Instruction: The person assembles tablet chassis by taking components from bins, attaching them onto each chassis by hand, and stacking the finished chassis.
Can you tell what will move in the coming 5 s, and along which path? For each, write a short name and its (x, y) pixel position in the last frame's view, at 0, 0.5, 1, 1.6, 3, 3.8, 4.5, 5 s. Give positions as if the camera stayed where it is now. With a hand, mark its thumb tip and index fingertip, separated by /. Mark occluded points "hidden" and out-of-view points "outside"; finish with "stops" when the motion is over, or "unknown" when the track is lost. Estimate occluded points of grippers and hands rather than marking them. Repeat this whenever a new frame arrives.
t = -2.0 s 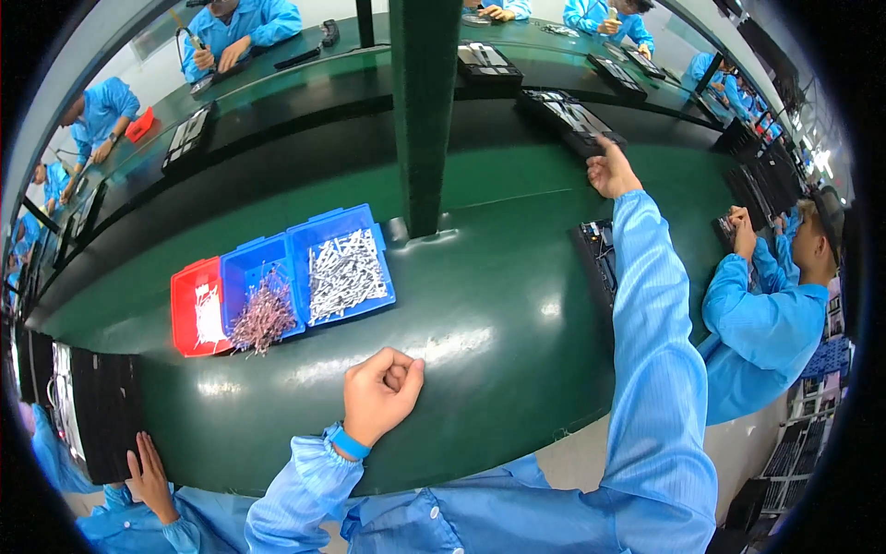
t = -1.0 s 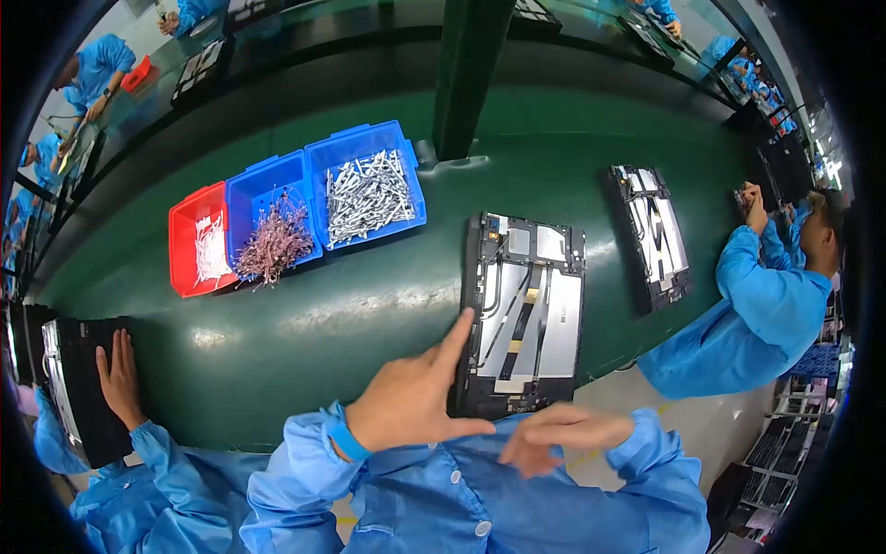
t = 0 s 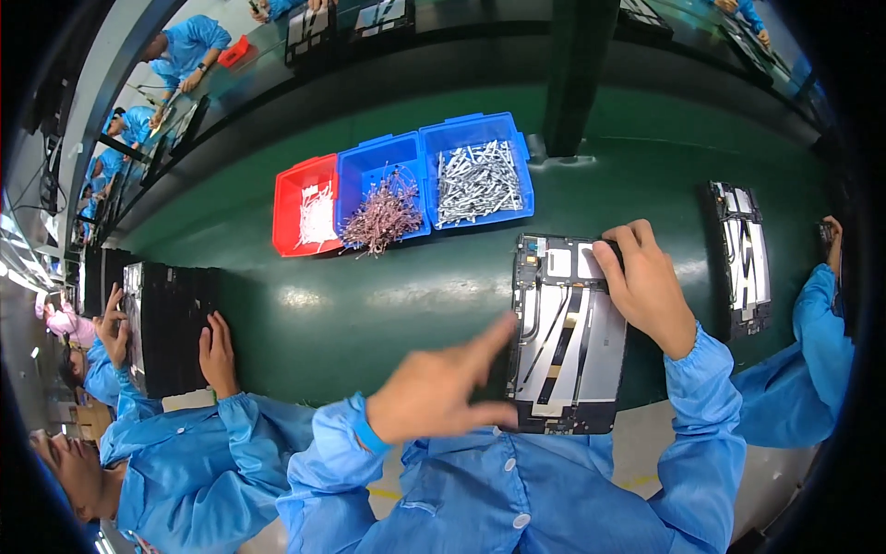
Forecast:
black tablet chassis with silver interior: (568, 334) (564, 336) (564, 335) (566, 337) (577, 353) stops
small pink component: hidden hidden (368, 249) (459, 296) (545, 314) (531, 311) stops
left hand: (507, 407)/(512, 316) (388, 261)/(377, 247) (375, 259)/(370, 251) (444, 299)/(448, 286) (533, 346)/(515, 293) (520, 314)/(516, 309) stops
right hand: (602, 247)/(612, 242) (620, 238)/(613, 239) (619, 238)/(612, 239) (604, 257)/(601, 241) (556, 325)/(560, 316) (549, 328)/(552, 320) stops

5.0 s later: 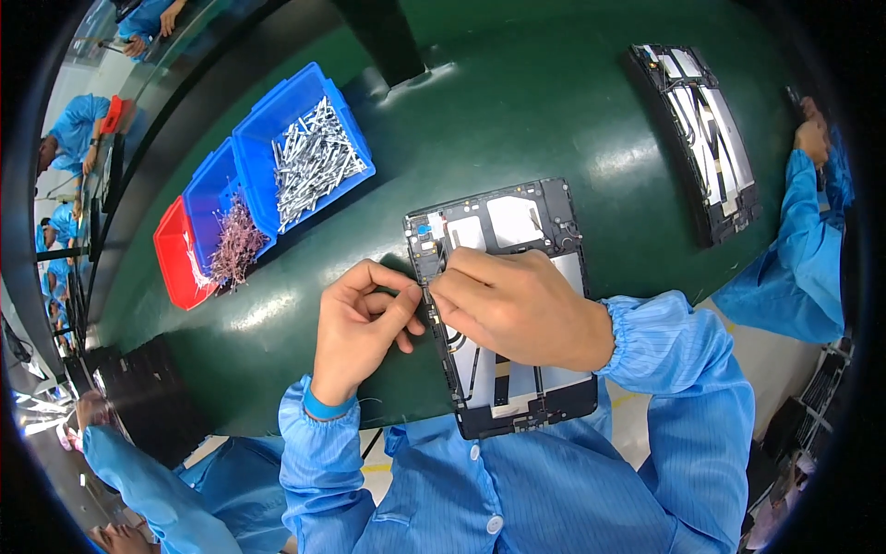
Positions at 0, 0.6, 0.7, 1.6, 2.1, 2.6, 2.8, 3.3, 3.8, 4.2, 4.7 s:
thin silver button strip: hidden hidden hidden hidden (320, 187) (381, 244) (405, 248) (405, 236) (407, 261) (473, 261) (552, 261)
left hand: (418, 293)/(413, 290) (416, 288)/(409, 287) (415, 287)/(408, 286) (441, 283)/(426, 273) (427, 262)/(420, 258) (387, 256)/(395, 236) (390, 261)/(400, 253) (401, 264)/(410, 259) (390, 265)/(397, 262) (293, 254)/(306, 257) (370, 336)/(354, 303)
right hand: (451, 305)/(456, 294) (453, 298)/(460, 292) (460, 295)/(464, 291) (363, 176)/(364, 167) (339, 180)/(329, 180) (383, 230)/(387, 228) (420, 233)/(418, 225) (412, 248)/(411, 240) (427, 273)/(429, 268) (453, 317)/(441, 319) (553, 270)/(565, 271)

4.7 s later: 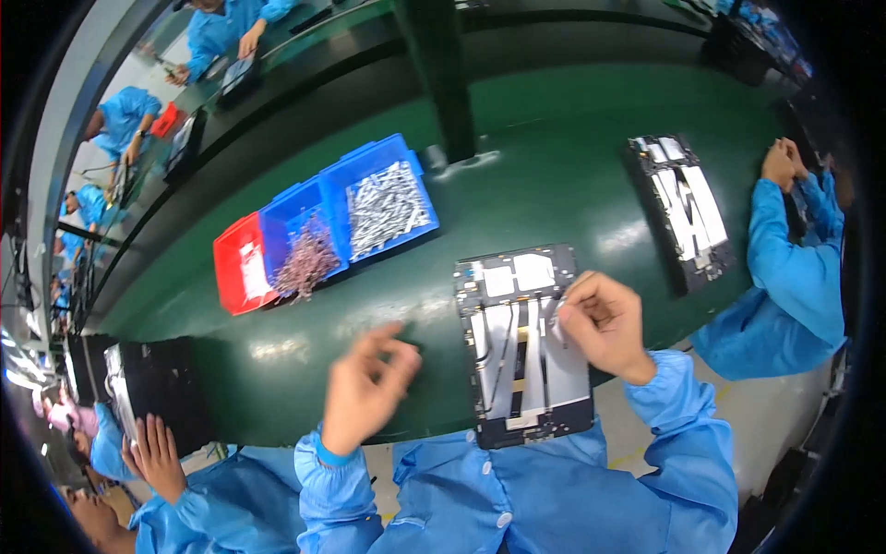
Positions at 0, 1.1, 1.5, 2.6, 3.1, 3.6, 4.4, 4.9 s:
black tablet chassis with silver interior: (526, 346) (468, 226) (465, 228) hidden (478, 236) (508, 241) (697, 204) (692, 203)
thin silver button strip: (559, 305) (523, 293) (516, 305) (521, 319) (528, 316) (552, 323) hidden hidden
left hand: (412, 357)/(399, 331) (491, 283)/(480, 266) (496, 285)/(483, 268) unknown
right hand: (560, 311)/(569, 312) (534, 292)/(542, 292) (526, 309)/(538, 306) (528, 316)/(545, 324) (533, 289)/(538, 248) (547, 357)/(562, 275) (737, 201)/(725, 183) (728, 192)/(717, 184)

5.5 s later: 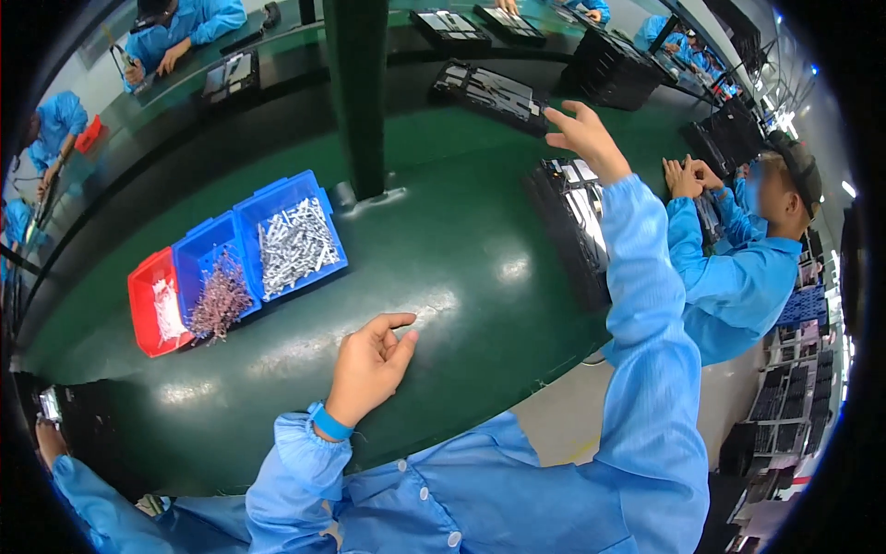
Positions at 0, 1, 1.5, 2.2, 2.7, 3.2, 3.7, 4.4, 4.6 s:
black tablet chassis with silver interior: (489, 97) (465, 159) (462, 326) (462, 326) (463, 329) (444, 358) (432, 384) stops
small pink component: hidden hidden hidden (223, 316) (213, 315) (337, 353) (419, 390) (369, 381) (369, 377)
left hand: (413, 336)/(410, 322) (412, 344)/(411, 329) (239, 332)/(223, 315) (228, 324)/(221, 316) (215, 327)/(209, 319) (333, 371)/(331, 359) (414, 402)/(411, 390) (363, 387)/(356, 375) (360, 384)/(355, 373)
right hand: (548, 110)/(562, 108) (466, 182)/(468, 203) (476, 413)/(453, 442) (496, 302)/(495, 268) (475, 254)/(479, 233) (452, 283)/(453, 258) (440, 309)/(444, 283) (387, 387)/(383, 375) (388, 385)/(389, 376)

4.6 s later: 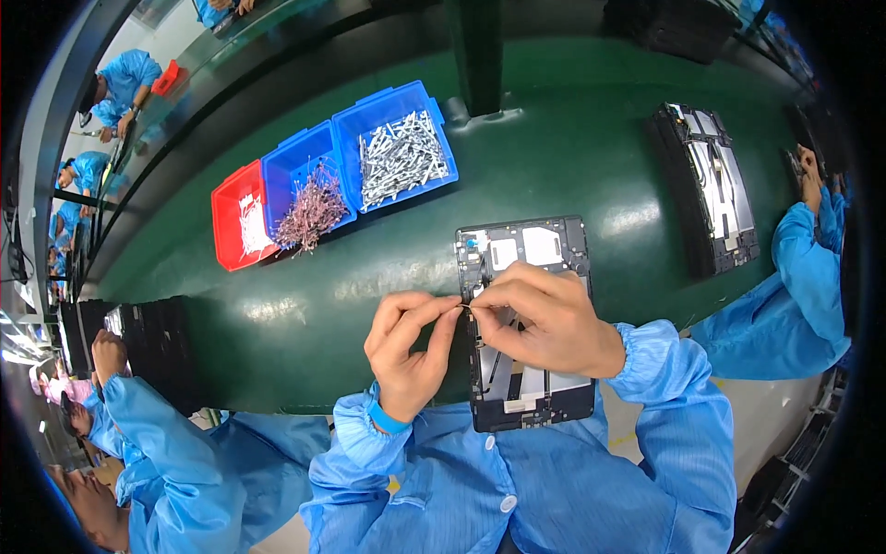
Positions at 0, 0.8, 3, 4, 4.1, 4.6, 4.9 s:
thin silver button strip: hidden hidden hidden hidden hidden (398, 183) (410, 170)
left hand: (453, 311)/(450, 298) (454, 291)/(451, 291) (445, 296)/(446, 294) (470, 292)/(459, 285) (468, 291)/(457, 287) (466, 271)/(458, 270) (446, 250)/(440, 244)
right hand: (485, 316)/(488, 306) (488, 301)/(489, 294) (483, 304)/(489, 297) (501, 266)/(505, 260) (487, 203)/(491, 198) (407, 183)/(406, 179) (414, 181)/(416, 176)

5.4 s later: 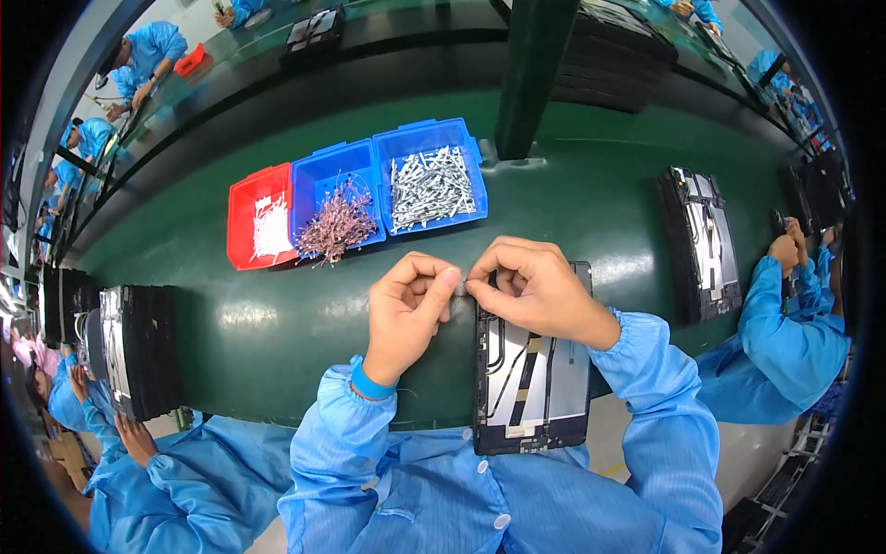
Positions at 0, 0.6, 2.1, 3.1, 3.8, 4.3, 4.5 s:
black tablet chassis with silver interior: (533, 360) (533, 360) (503, 220) (516, 223) (521, 229) (524, 231) (530, 234)
thin silver button strip: (462, 284) (529, 266) (631, 300) (604, 303) (605, 309) stops
left hand: (455, 277)/(455, 276) (276, 239)/(284, 232) (525, 273)/(522, 266) (536, 285)/(532, 263) (533, 293)/(529, 270) (535, 294)/(531, 261) (534, 291)/(534, 255)
right hand: (476, 290)/(480, 283) (536, 270)/(538, 266) (642, 297)/(639, 301) (612, 298)/(615, 303) (609, 308)/(620, 314) (612, 285)/(612, 269) (608, 302)/(610, 255)

